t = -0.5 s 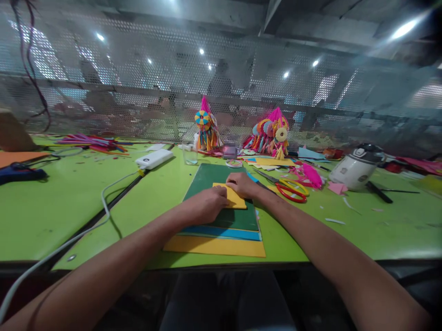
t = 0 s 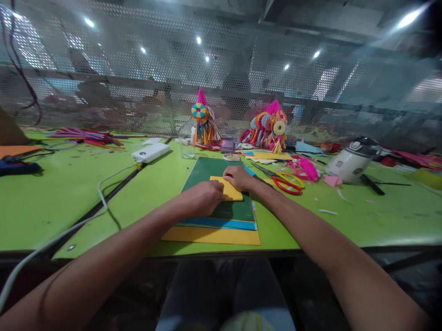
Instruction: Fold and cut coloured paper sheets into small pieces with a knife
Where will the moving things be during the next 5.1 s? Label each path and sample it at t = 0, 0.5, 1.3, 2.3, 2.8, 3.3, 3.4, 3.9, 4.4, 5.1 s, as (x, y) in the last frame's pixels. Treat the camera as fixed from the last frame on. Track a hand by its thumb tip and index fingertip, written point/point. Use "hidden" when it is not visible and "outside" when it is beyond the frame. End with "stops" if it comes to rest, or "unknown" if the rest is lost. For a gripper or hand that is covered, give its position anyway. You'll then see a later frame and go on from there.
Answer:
red and black utility knife: hidden hidden (277, 195) (277, 195) (270, 186) (282, 189) (287, 191) (264, 182) (272, 189) (263, 186)
left hand: (222, 199)/(221, 206) (218, 203)/(218, 208) (220, 205)/(220, 208) (205, 202)/(213, 206) (221, 188)/(216, 190) (224, 199)/(228, 173) (224, 198)/(228, 173) (221, 195)/(220, 182) unknown
right hand: (223, 177)/(224, 181) (223, 177)/(224, 180) (234, 206)/(225, 208) (253, 210)/(235, 204) (268, 189)/(262, 189) (281, 192)/(277, 190) (285, 192)/(281, 190) (269, 189)/(262, 185) (276, 194)/(269, 188) (274, 190)/(265, 181)

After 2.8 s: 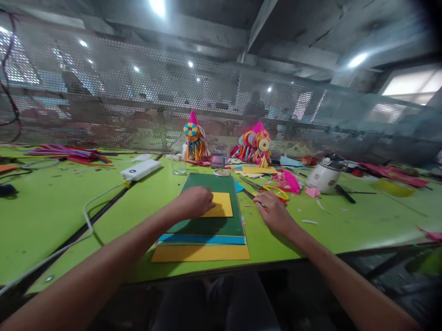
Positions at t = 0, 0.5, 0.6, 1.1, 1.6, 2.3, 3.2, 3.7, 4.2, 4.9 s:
red and black utility knife: (258, 200) (270, 203) (274, 204) (253, 197) (259, 203) (251, 200) (249, 202) (249, 200) (249, 207) (253, 210)
left hand: (213, 204)/(208, 207) (216, 215)/(219, 189) (216, 214)/(220, 189) (213, 211)/(212, 198) unknown
right hand: (257, 203)/(251, 203) (269, 205)/(265, 204) (273, 205)/(269, 204) (257, 203)/(251, 199) (263, 207)/(257, 203) (261, 204)/(252, 196) (261, 203)/(252, 199) (260, 203)/(252, 198) (255, 211)/(248, 207) (255, 215)/(249, 213)

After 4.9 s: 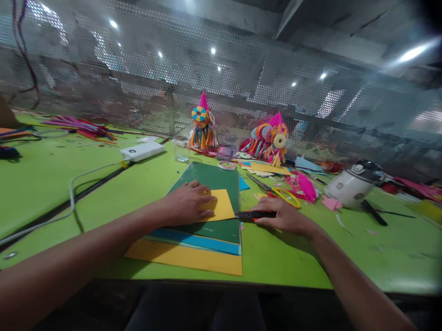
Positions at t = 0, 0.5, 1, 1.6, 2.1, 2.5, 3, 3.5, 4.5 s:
red and black utility knife: (256, 214) (254, 215) (252, 217) (248, 221) (241, 219) (237, 224) (230, 226) (222, 232) (287, 229)
left hand: (212, 213)/(216, 202) (213, 214)/(216, 202) (213, 214)/(216, 202) (213, 214)/(216, 202) (206, 200)/(213, 200) (207, 200)/(212, 200) (201, 201)/(212, 200) (202, 200)/(212, 200) (207, 200)/(209, 203)
right hand: (256, 221)/(250, 216) (254, 221)/(246, 215) (251, 223)/(243, 217) (249, 227)/(242, 220) (239, 226)/(231, 217) (239, 229)/(233, 224) (231, 230)/(225, 226) (229, 238)/(221, 231) (225, 224)/(225, 228)

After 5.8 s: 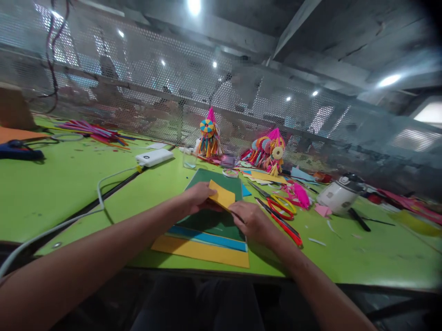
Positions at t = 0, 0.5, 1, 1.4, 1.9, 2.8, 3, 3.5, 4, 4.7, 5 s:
folded yellow paper: (221, 196) (224, 194) (230, 199) (231, 200) (231, 202) (231, 203) (231, 203) (233, 204) (233, 206) (223, 209) (219, 209)
left hand: (222, 194)/(222, 190) (226, 194)/(228, 188) (230, 201)/(237, 190) (230, 200)/(238, 191) (232, 193)/(237, 194) (234, 199)/(233, 195) (234, 199)/(233, 195) (235, 198)/(233, 197) (236, 200)/(234, 197) (216, 204)/(221, 202) (212, 204)/(220, 204)
right hand: (232, 215)/(228, 218) (239, 201)/(234, 203) (244, 193)/(239, 196) (244, 194)/(240, 199) (243, 197)/(238, 201) (241, 198)/(237, 199) (241, 198)/(237, 199) (241, 198)/(239, 197) (241, 199)/(239, 202) (228, 204)/(226, 206) (226, 204)/(225, 208)

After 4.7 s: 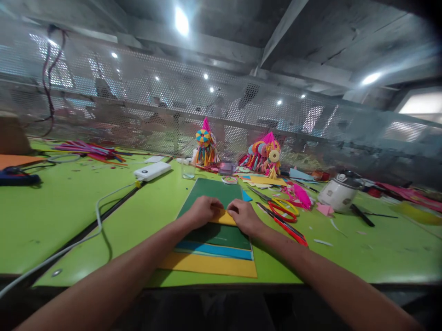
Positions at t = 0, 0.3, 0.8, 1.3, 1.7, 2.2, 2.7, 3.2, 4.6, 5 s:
red and black utility knife: (287, 227) (287, 227) (287, 227) (287, 227) (287, 227) (287, 227) (287, 227) (287, 227) (287, 227) (279, 218)
left hand: (218, 213)/(223, 211) (214, 213)/(222, 213) (218, 212)/(221, 218) (219, 217)/(219, 223) (219, 217)/(219, 224) (220, 222)/(223, 220) (216, 218)/(223, 220) (210, 216)/(222, 218) (216, 213)/(220, 211) (214, 224)/(220, 213)
right hand: (230, 212)/(228, 214) (229, 212)/(228, 216) (229, 213)/(227, 215) (232, 215)/(226, 216) (240, 230)/(228, 227) (237, 230)/(221, 225) (235, 234)/(226, 227) (247, 238)/(233, 226) (265, 220)/(254, 217) (284, 227)/(282, 224)

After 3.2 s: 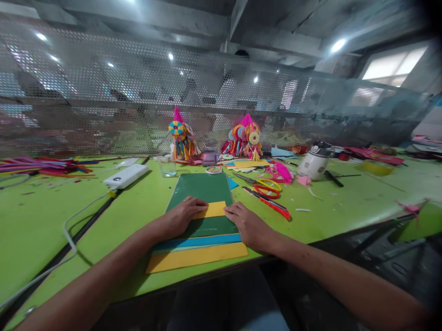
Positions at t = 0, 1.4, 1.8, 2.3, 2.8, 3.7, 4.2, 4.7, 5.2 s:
red and black utility knife: (271, 204) (271, 204) (264, 199) (258, 193) (237, 190) (254, 190) (252, 196) (250, 201) (247, 203)
left hand: (198, 211)/(211, 210) (203, 207)/(208, 204) (204, 217)/(208, 205) (206, 219)/(207, 211) (211, 223)/(208, 212) (203, 210)/(201, 207) (205, 209)/(202, 208) (210, 209)/(202, 216) (217, 207)/(214, 212)
right hand: (237, 223)/(222, 215) (251, 203)/(241, 203) (269, 205)/(268, 202) (263, 199)/(261, 197) (243, 196)/(241, 195) (263, 193)/(258, 187) (261, 197)/(254, 194) (258, 204)/(248, 201) (250, 212)/(238, 201)

